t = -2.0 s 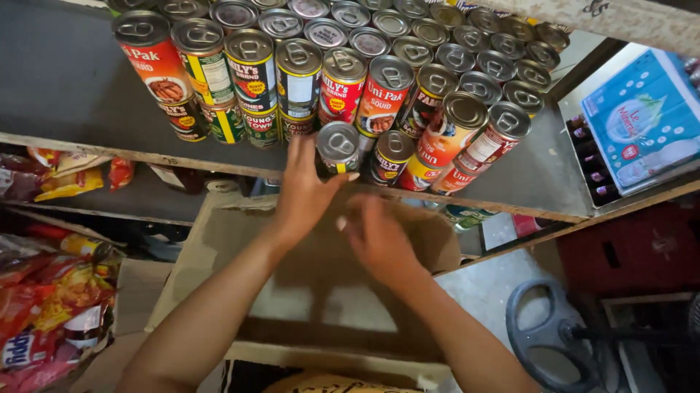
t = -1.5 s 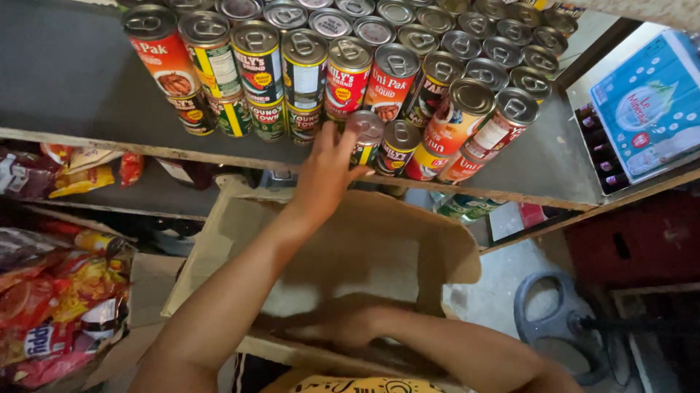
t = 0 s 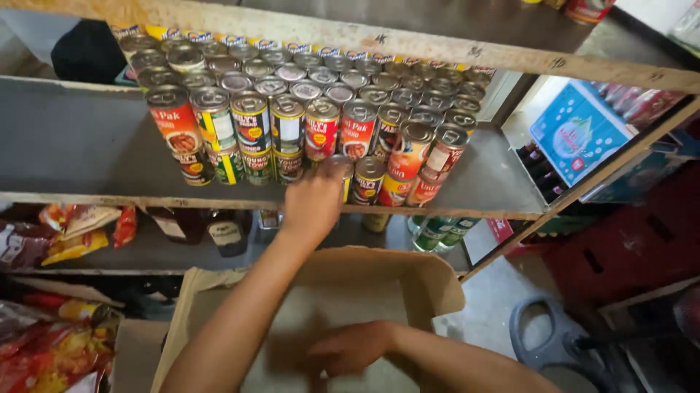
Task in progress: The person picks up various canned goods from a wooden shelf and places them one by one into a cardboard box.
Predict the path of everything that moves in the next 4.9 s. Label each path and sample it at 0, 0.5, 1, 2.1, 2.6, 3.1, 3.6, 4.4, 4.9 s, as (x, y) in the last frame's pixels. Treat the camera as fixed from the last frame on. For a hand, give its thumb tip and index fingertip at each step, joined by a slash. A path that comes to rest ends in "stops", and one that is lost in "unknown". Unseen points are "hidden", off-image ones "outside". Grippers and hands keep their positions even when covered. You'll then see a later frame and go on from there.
red and yellow 555 can: hidden outside outside hidden (338, 135) (344, 135) (345, 138) (342, 137) (331, 131)
red and yellow 555 can: hidden outside outside hidden (370, 134) (371, 138) (374, 140) stops
left hand: (334, 182)/(339, 166) (400, 163)/(402, 139) outside (362, 56)/(347, 3) (348, 151)/(343, 117) (344, 156)/(355, 119) (347, 160)/(347, 120) (352, 167)/(341, 129) (339, 145)/(297, 68)
right hand: (330, 380)/(308, 379) (381, 336)/(346, 315) outside (570, 33)/(590, 14) (374, 154)/(373, 114) (375, 160)/(373, 123) (378, 164)/(378, 127) (378, 164)/(374, 130) (398, 149)/(404, 112)

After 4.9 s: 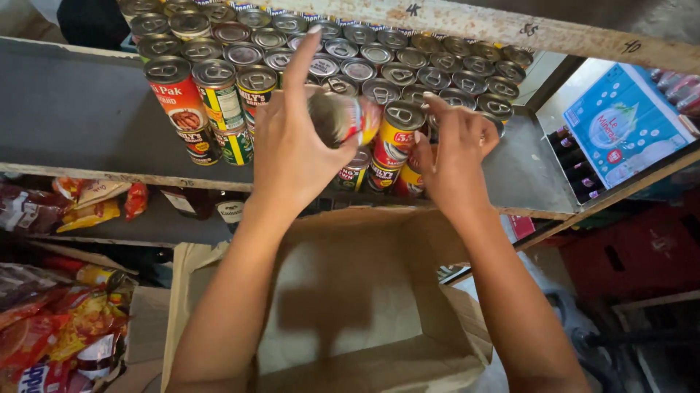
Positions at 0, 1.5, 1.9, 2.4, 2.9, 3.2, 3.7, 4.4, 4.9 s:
red and yellow 555 can: (346, 120) (358, 126) stops
red and yellow 555 can: (397, 132) (398, 121) (410, 119) (430, 143) (403, 132) (404, 121) (403, 129) stops
orange Uni Pak can: (435, 144) (435, 144) (435, 144) (435, 144) (435, 144) (280, 331) (294, 314) (447, 209) (450, 166)
left hand: (354, 135)/(308, 40) (362, 160)/(351, 96) (417, 182)/(416, 128) (417, 174)/(414, 130) (400, 149)/(424, 126) (394, 142)/(423, 117) (385, 124)/(386, 81) (425, 182)/(434, 154) (419, 180)/(431, 147)
right hand: (421, 140)/(432, 98) (405, 128)/(423, 113) (417, 128)/(435, 124) (474, 142)/(471, 143) (337, 284)/(339, 274) (299, 340)/(271, 312) (306, 327)/(292, 293) (481, 222)/(466, 185) (427, 198)/(474, 160)

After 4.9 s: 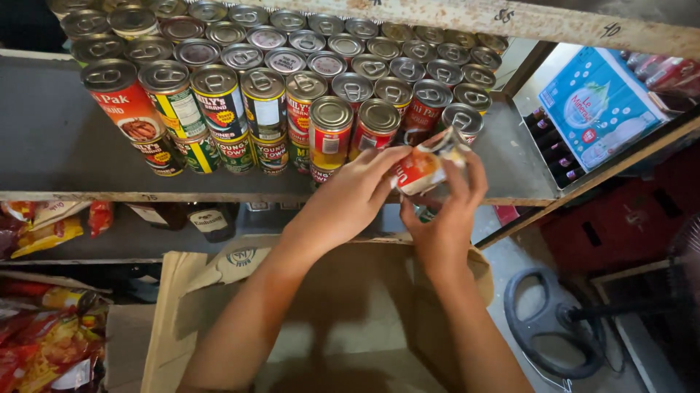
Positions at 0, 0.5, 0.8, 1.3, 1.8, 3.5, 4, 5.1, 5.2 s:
orange Uni Pak can: (429, 164) (417, 141) (415, 135) (416, 145) stops
light green sardine can: hidden hidden hidden hidden hidden outside (302, 234) (280, 177) (282, 178)
light green sardine can: hidden hidden hidden hidden hidden outside (522, 190) (270, 135) (271, 136)
open cardboard box: (328, 327) (328, 327) (328, 327) (328, 327) (344, 351) (301, 357) stops
left hand: (395, 183)/(406, 147) (391, 186)/(398, 168) (392, 186)/(398, 167) (372, 256)/(357, 228) (340, 261)/(342, 247) outside (354, 240)/(290, 181) (292, 195)/(251, 154) (292, 195)/(254, 154)
right hand: (406, 200)/(453, 158) (411, 179)/(406, 145) (408, 183)/(414, 160) (389, 229)/(386, 200) (389, 268)/(372, 248) outside (562, 210)/(585, 172) (277, 149)/(255, 109) (275, 151)/(253, 111)

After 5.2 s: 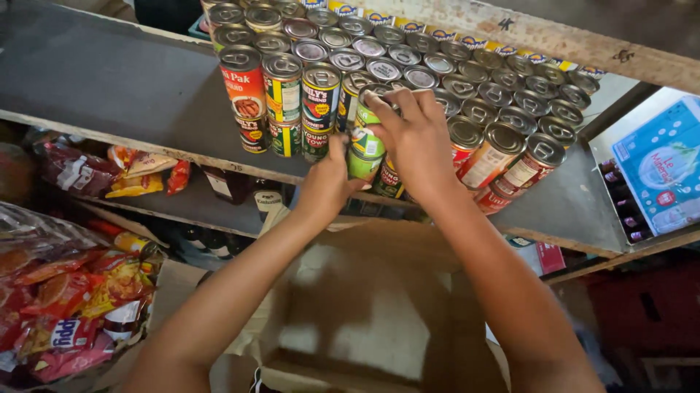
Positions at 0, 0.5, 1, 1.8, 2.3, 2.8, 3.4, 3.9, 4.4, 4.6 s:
light green sardine can: (372, 122) (373, 126) (386, 134) stops
red Family sardine can: outside outside outside hidden hidden (425, 144) (342, 170) (343, 165) stops
black Family sardine can: hidden hidden outside outside outside (585, 37) (362, 138) (344, 113) stops
left hand: (367, 181)/(344, 138) (369, 184)/(349, 149) (394, 164)/(374, 144) outside outside (445, 178)/(433, 78) (347, 168)/(327, 130) (349, 156)/(323, 134) (342, 169)/(325, 140) (341, 169)/(323, 141)
right hand: (372, 136)/(367, 97) (375, 142)/(371, 108) (553, 81)/(571, 31) outside outside unknown

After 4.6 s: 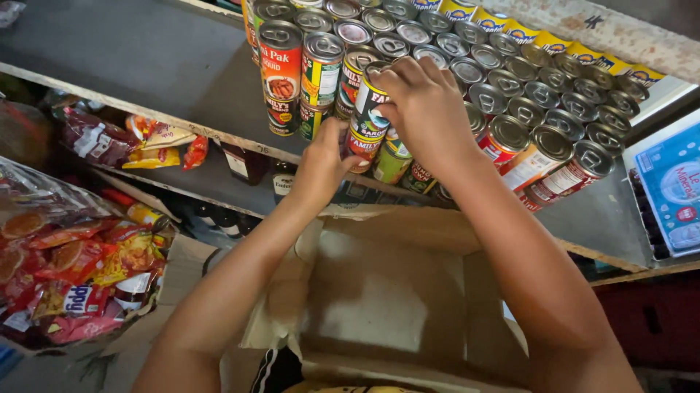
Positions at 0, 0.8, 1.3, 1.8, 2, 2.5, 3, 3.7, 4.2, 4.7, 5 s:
green can with red fish picture: outside outside outside outside outside outside (319, 146) (321, 146) (321, 156) stops
black Family sardine can: outside outside outside outside outside outside outside (325, 106) (312, 109) stops
left hand: (360, 158)/(344, 128) (363, 161)/(351, 124) (362, 157)/(337, 141) unknown
right hand: (382, 110)/(374, 78) (383, 118)/(374, 87) (421, 100)/(412, 54) outside outside outside unknown

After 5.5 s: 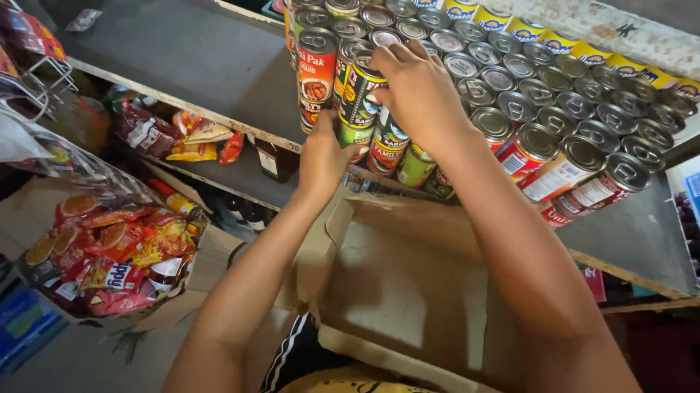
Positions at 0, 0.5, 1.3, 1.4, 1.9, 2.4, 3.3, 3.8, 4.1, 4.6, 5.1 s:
green can with red fish picture: (354, 138) (349, 137) (355, 146) (354, 147) (378, 130) stops
black Family sardine can: (362, 91) (354, 77) (353, 94) (359, 96) hidden hidden hidden (398, 82) stops
Young's Town sardine can: outside outside outside outside outside outside outside outside (571, 33) (326, 98) (342, 115)
Young's Town sardine can: outside outside outside outside outside outside outside outside (666, 52) (445, 139) (359, 58)
left hand: (361, 147)/(335, 114) (363, 152)/(336, 117) (356, 121)/(329, 67) (357, 129)/(336, 82) (357, 96)/(346, 52) outside unknown
right hand: (375, 99)/(374, 63) (353, 105)/(338, 89) (358, 107)/(349, 70) (364, 110)/(356, 78) (431, 108)/(426, 50) outside outside outside unknown

